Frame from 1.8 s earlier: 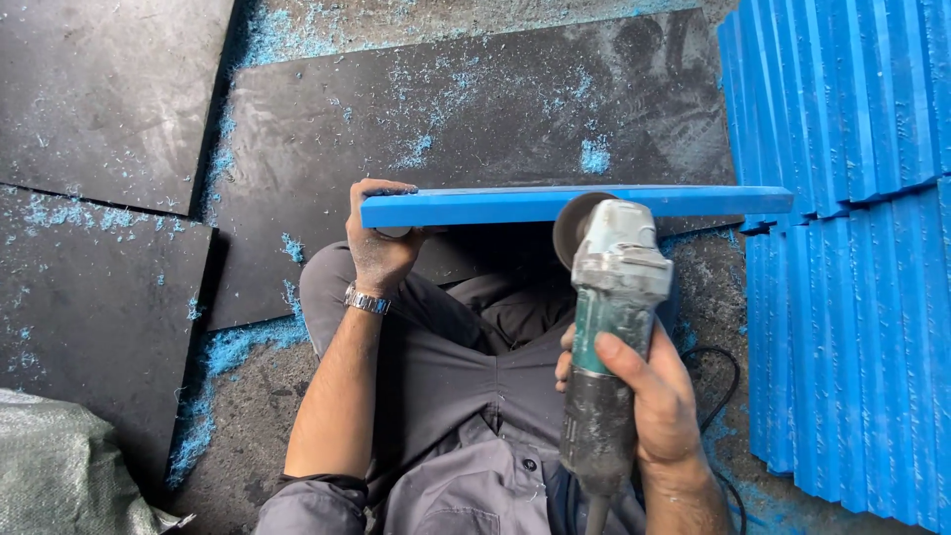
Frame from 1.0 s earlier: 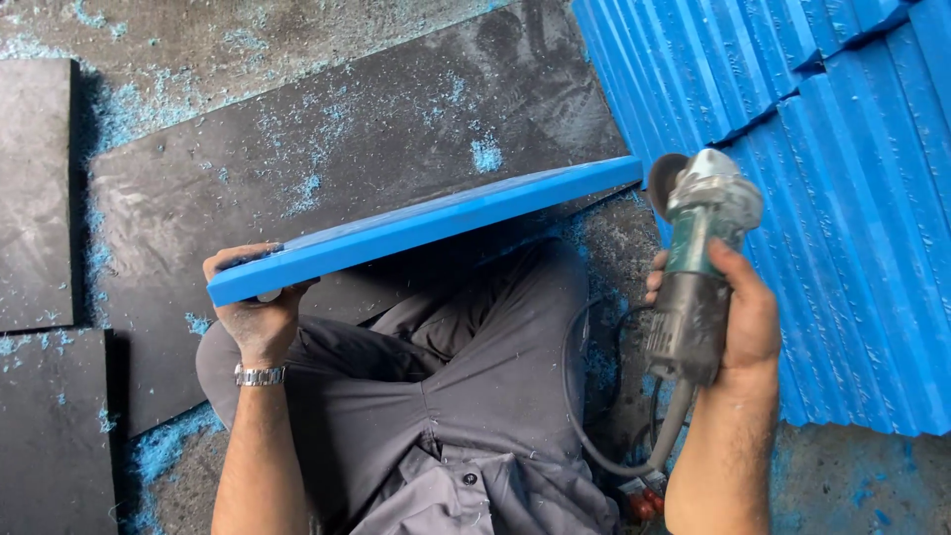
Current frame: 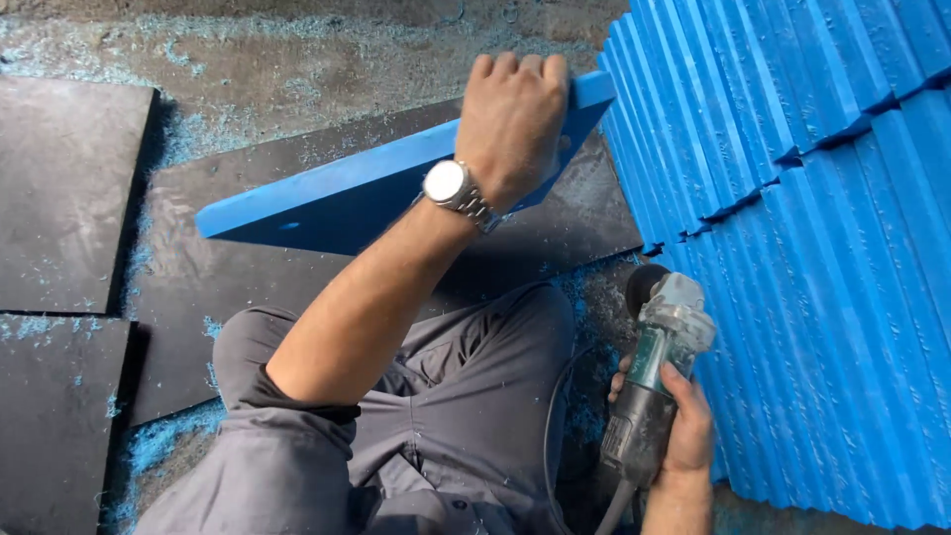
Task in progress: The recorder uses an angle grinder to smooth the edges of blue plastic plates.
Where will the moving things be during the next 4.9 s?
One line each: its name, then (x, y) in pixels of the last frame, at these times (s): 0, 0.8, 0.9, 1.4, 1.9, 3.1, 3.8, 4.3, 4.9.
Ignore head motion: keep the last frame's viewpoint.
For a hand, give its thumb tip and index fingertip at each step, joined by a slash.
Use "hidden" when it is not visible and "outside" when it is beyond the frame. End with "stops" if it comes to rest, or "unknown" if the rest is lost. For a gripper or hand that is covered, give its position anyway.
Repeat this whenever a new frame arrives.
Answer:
angle grinder: (657, 372) (666, 364) (664, 358) (650, 360) (642, 321) (643, 317) (678, 331) (566, 331) (564, 339)
blue plastic plate with corner holes: (401, 190) (473, 174) (471, 169) (417, 186) (434, 227) (443, 241) (431, 241) (411, 244) (403, 247)
left hand: (561, 134)/(547, 92) (387, 149)/(337, 114) (388, 136)/(346, 109) (320, 193)/(272, 168) (339, 265)/(288, 230) (344, 287)/(297, 249) (342, 287)/(292, 246) (345, 290)/(300, 253) (340, 291)/(296, 255)
right hand: (672, 370)/(641, 356) (675, 386)/(648, 335) (672, 388)/(647, 332) (656, 397)/(629, 339) (638, 348)/(631, 295) (634, 334)/(623, 299) (678, 349)/(661, 307) (551, 363)/(551, 322) (547, 358)/(545, 322)

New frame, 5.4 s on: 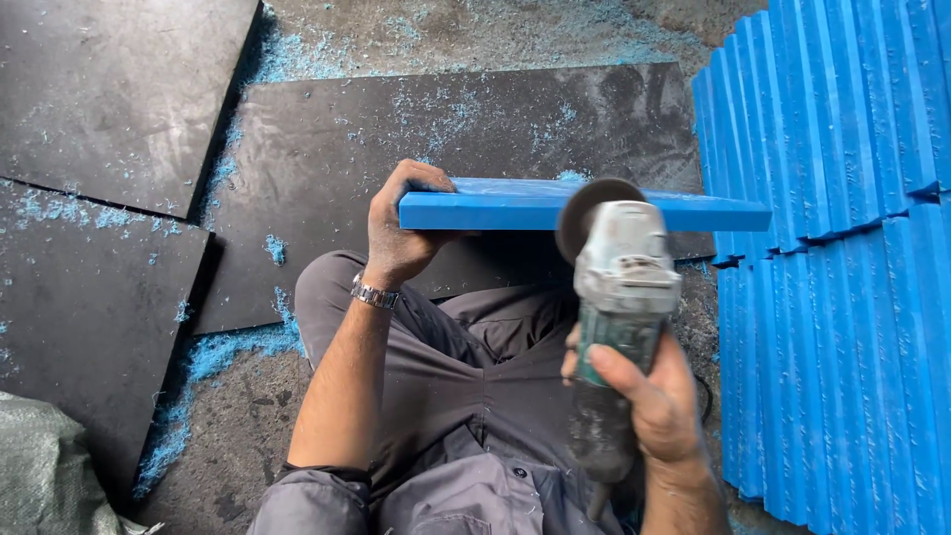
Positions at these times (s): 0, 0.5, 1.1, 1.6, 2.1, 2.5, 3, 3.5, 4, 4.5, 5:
angle grinder: (617, 320) (496, 309) (472, 312) (523, 358) (557, 367) (789, 365) (772, 365) (765, 385) (715, 338) (707, 342) hidden
blue plastic plate with corner holes: (562, 204) (572, 215) (566, 216) (568, 216) (573, 212) (570, 213) (557, 216) (552, 171) (500, 166) (516, 168) (587, 254)
left hand: (470, 225)/(444, 190) (463, 220)/(445, 194) (467, 224)/(443, 191) (463, 229)/(443, 199) (469, 232)/(446, 201) (468, 237)/(446, 203) (468, 232)/(439, 197) (480, 189)/(433, 150) (400, 198)/(404, 186) (415, 185)/(419, 173) (422, 307)/(393, 251)
right hand: (589, 359)/(583, 319) (482, 359)/(499, 289) (460, 361)/(476, 292) (524, 387)/(522, 337) (548, 395)/(537, 343) (798, 368)/(755, 335) (781, 376)/(736, 339) (732, 397)/(781, 379) (680, 372)/(724, 342) (679, 374)/(706, 345) (750, 302)/(690, 287)

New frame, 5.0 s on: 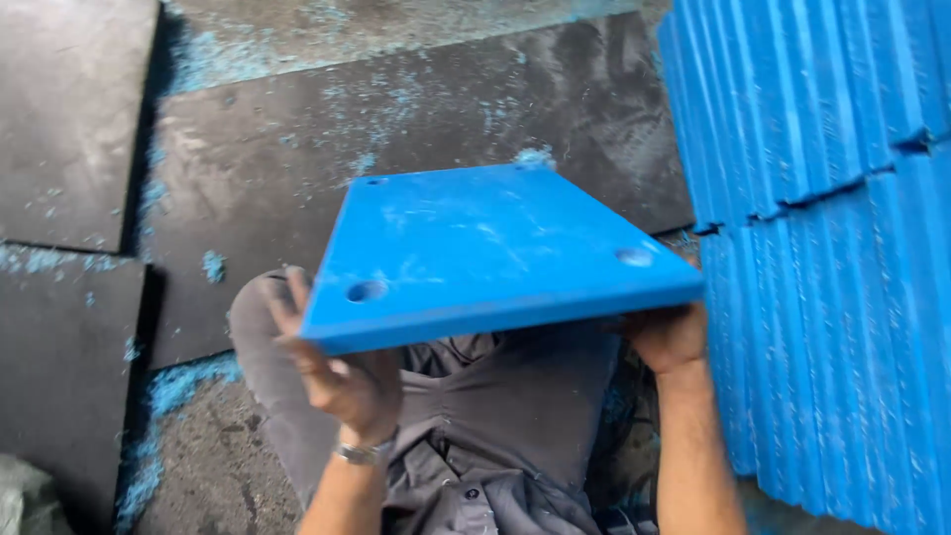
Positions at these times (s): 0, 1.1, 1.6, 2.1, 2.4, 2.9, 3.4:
blue plastic plate with corner holes: (483, 250) (48, 246) (69, 255) (62, 246) (40, 242) (86, 255) (86, 255)
left hand: (280, 346)/(265, 279) outside (172, 359)/(101, 359) (186, 359)/(104, 339) (173, 358)/(92, 342) (237, 315)/(212, 298) (479, 311)/(469, 285)
right hand: (687, 266)/(627, 257) (157, 282)/(153, 276) (172, 293)/(207, 293) (156, 281)/(184, 277) (152, 286)/(182, 280) (392, 519)/(381, 530) outside

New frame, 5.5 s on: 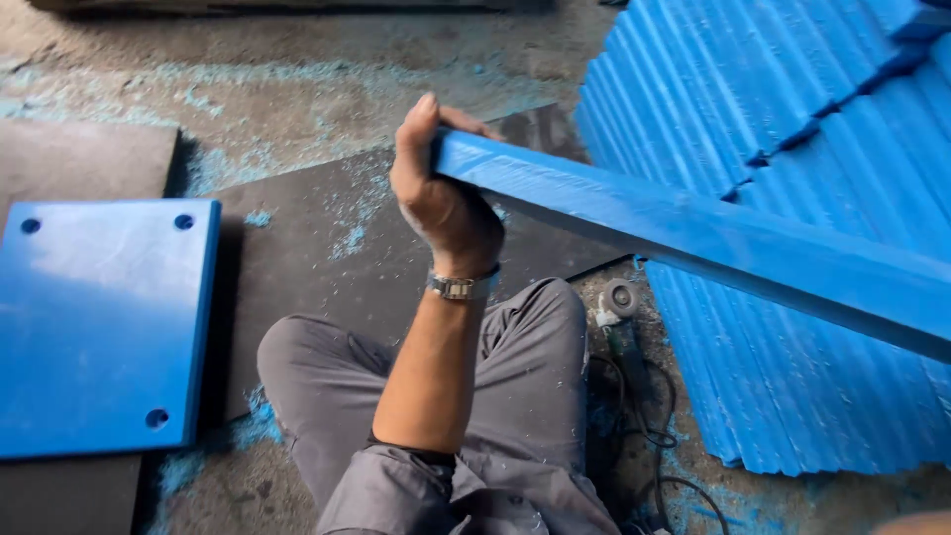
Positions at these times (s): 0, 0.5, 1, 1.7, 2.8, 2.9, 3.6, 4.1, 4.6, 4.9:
angle grinder: (623, 330) hidden hidden (623, 323) (657, 283) (641, 287) (645, 296) (646, 288) (554, 291) (614, 287)
blue plastic plate with corner holes: (698, 241) (439, 220) (434, 234) (432, 217) (416, 221) (415, 225) (415, 242) stops
left hand: (415, 110)/(455, 118) (236, 221)/(261, 224) (342, 216)/(320, 204) (457, 230)/(431, 211) (395, 245)/(382, 202) (367, 253)/(335, 218) (323, 274)/(248, 249) stops

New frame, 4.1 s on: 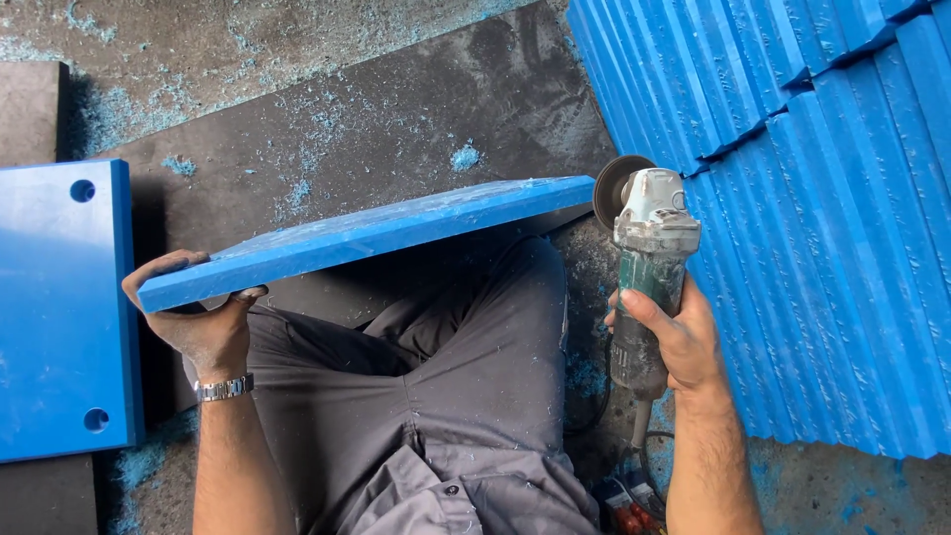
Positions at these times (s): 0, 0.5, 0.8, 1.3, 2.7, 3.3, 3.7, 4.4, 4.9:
angle grinder: (648, 275) (543, 288) (613, 276) (477, 299) (398, 332) (430, 339) (270, 361) (282, 356) (259, 397)
left hand: (270, 283)/(177, 266) (275, 285)/(179, 270) (276, 286)/(178, 269) (285, 287)/(190, 268) (249, 283)/(186, 267) (271, 279)/(197, 264) (265, 278)/(196, 266) (265, 280)/(196, 265) (272, 283)/(205, 267)
right hand: (628, 297)/(637, 260) (525, 331)/(538, 292) (588, 305)/(596, 277) (462, 339)/(478, 301) (383, 373)/(403, 327) (415, 370)/(426, 329) (273, 407)/(286, 335) (277, 404)/(298, 338) (261, 459)/(272, 369)

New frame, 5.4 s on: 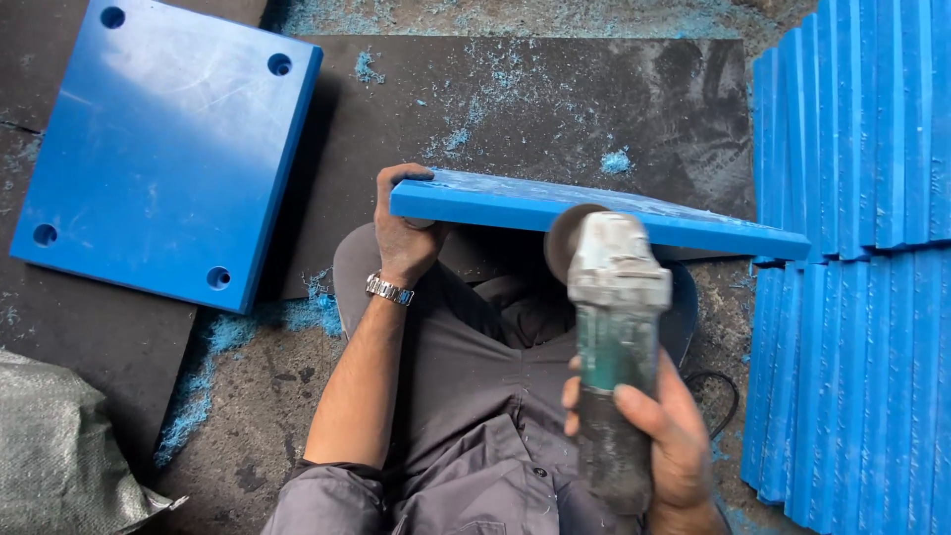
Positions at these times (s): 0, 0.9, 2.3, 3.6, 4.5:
angle grinder: (612, 349) (757, 377) (841, 395) (816, 379) (596, 370)
blue plastic plate with corner holes: (587, 213) (552, 217) (601, 112) (642, 195) (633, 208)
left hand: (454, 210)/(421, 172) (444, 213)/(407, 177) (755, 142)/(781, 103) (538, 199)/(497, 156) (528, 216)/(487, 175)
right hand: (628, 391)/(606, 334) (782, 424)/(738, 367) (857, 430)/(835, 373) (827, 449)/(805, 350) (614, 435)/(589, 343)

